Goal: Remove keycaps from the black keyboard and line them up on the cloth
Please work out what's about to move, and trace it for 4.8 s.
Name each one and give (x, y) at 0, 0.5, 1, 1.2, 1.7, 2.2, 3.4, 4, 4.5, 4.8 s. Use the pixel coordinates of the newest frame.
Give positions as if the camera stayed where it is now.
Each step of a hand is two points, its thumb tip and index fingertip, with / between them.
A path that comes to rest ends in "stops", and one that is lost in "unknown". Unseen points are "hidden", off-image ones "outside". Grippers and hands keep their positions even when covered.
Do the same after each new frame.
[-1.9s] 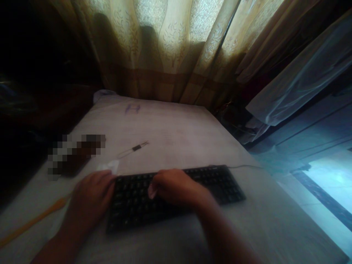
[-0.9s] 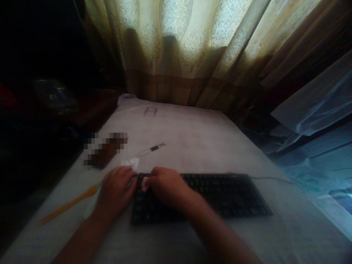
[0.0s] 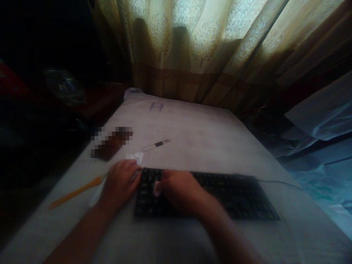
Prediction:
small pink wipe: (157, 188) (146, 195) (138, 204) (149, 206) (188, 203) (219, 202) (174, 211) (237, 198) (234, 197) (226, 178)
right hand: (158, 190)/(159, 191) (149, 198)/(147, 199) (142, 207)/(140, 209) (153, 208)/(151, 212) (191, 203)/(189, 211) (222, 202)/(219, 209) (178, 214)/(173, 217) (241, 202)/(232, 201) (240, 199)/(231, 200) (229, 180)/(224, 180)

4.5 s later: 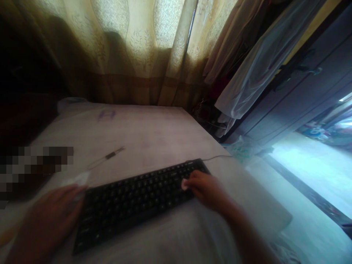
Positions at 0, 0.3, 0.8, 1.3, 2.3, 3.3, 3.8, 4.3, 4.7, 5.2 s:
small pink wipe: (184, 184) (177, 170) (182, 179) (193, 178) (186, 185) (167, 172) (134, 182) (95, 176) (65, 191) (29, 197)
small white-capped bottle: (75, 201) (74, 201) (75, 202) (74, 201) (75, 200) (77, 198) (78, 201) (54, 204) (2, 209) outside
left hand: (79, 200)/(86, 189) (78, 200)/(87, 190) (79, 201)/(83, 189) (79, 199)/(82, 190) (79, 200)/(83, 190) (81, 198)/(85, 188) (82, 199)/(87, 187) (57, 201)/(62, 185) (13, 202)/(15, 188) outside/(9, 216)
right hand: (188, 184)/(183, 188) (179, 171)/(177, 172) (183, 180)/(184, 181) (196, 178)/(194, 180) (192, 187)/(187, 190) (172, 175)/(165, 174) (138, 182)/(132, 184) (95, 180)/(90, 180) (62, 197)/(62, 198) (42, 192)/(31, 197)

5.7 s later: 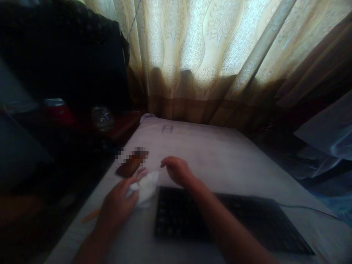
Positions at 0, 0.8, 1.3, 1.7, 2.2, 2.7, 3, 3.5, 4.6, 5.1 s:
wire keycap puller: (172, 163) (172, 163) (213, 165) (293, 199) (306, 207) (300, 207) (300, 206) (297, 203) (278, 200) (259, 207)
black keyboard: (227, 220) (227, 220) (227, 220) (236, 224) (254, 237) (245, 231) (239, 230) (234, 226) (237, 222) (238, 226)
left hand: (135, 191)/(138, 181) (148, 195)/(149, 181) (168, 211)/(172, 195) (166, 208)/(163, 187) (177, 205)/(172, 189) (176, 205)/(172, 189) (166, 199)/(166, 188) (168, 196)/(168, 188) (168, 191)/(167, 187) (168, 193)/(170, 189)
right hand: (169, 166)/(160, 167) (175, 165)/(172, 165) (213, 168)/(209, 166) (289, 198)/(283, 197) (301, 206)/(297, 204) (295, 204)/(293, 207) (293, 204)/(289, 204) (288, 200)/(286, 203) (272, 197)/(266, 197) (248, 206)/(248, 202)

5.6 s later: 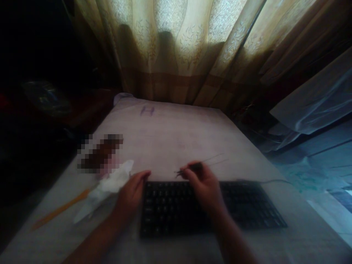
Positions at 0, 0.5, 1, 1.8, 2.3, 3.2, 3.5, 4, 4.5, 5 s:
wire keycap puller: (195, 168) (165, 171) (163, 176) (158, 180) (162, 175) (155, 181) (156, 182) (160, 181) (161, 179) (157, 178)
right hand: (183, 169)/(187, 167) (158, 176)/(160, 173) (155, 182)/(156, 178) (152, 183)/(152, 180) (155, 180)/(156, 176) (150, 183)/(150, 181) (150, 184)/(150, 181) (152, 184)/(153, 179) (154, 183)/(155, 179) (152, 182)/(151, 178)

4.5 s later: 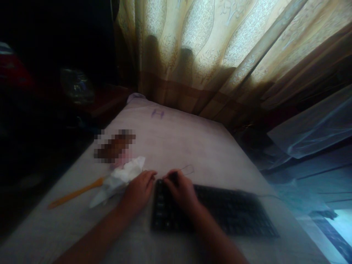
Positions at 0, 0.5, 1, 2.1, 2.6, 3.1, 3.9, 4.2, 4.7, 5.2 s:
wire keycap puller: (173, 177) (169, 176) (171, 176) (178, 171) (171, 171) (167, 176) (160, 174) (162, 173) (166, 171) (170, 165)
left hand: (152, 179)/(158, 174) (152, 179)/(158, 175) (155, 182)/(159, 178) (154, 184)/(156, 185) (153, 185)/(154, 189) (153, 184)/(154, 189) (152, 184)/(154, 187) (153, 183)/(156, 185) (155, 186)/(159, 181) (156, 186)/(159, 179)
right hand: (166, 180)/(167, 176) (163, 179)/(163, 175) (165, 178)/(166, 174) (170, 175)/(170, 172) (164, 177)/(161, 176) (162, 179)/(158, 180) (159, 180)/(155, 179) (160, 178)/(156, 179) (161, 176)/(159, 178) (164, 170)/(163, 174)

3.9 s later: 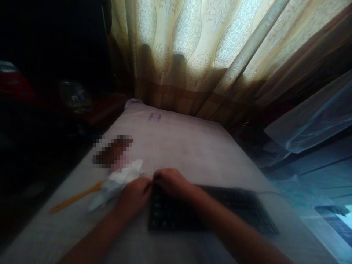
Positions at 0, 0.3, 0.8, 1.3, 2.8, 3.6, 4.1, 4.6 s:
wire keycap puller: (157, 176) (159, 175) (163, 172) (167, 167) (167, 169) (215, 147) (247, 144) (248, 143)
black keycap: hidden hidden hidden (156, 182) (156, 178) (157, 159) (159, 141) (159, 141)
left hand: (150, 186)/(152, 189) (151, 186)/(154, 187) (153, 188)/(157, 183) (154, 188)/(157, 181) (154, 182)/(155, 179) (158, 161)/(156, 157) (161, 143)/(161, 143) (160, 141)/(160, 141)
right hand: (157, 182)/(153, 181) (157, 180)/(153, 181) (158, 178)/(156, 180) (161, 172)/(160, 176) (160, 173)/(156, 173) (203, 147)/(200, 143) (234, 142)/(229, 140) (235, 142)/(231, 140)

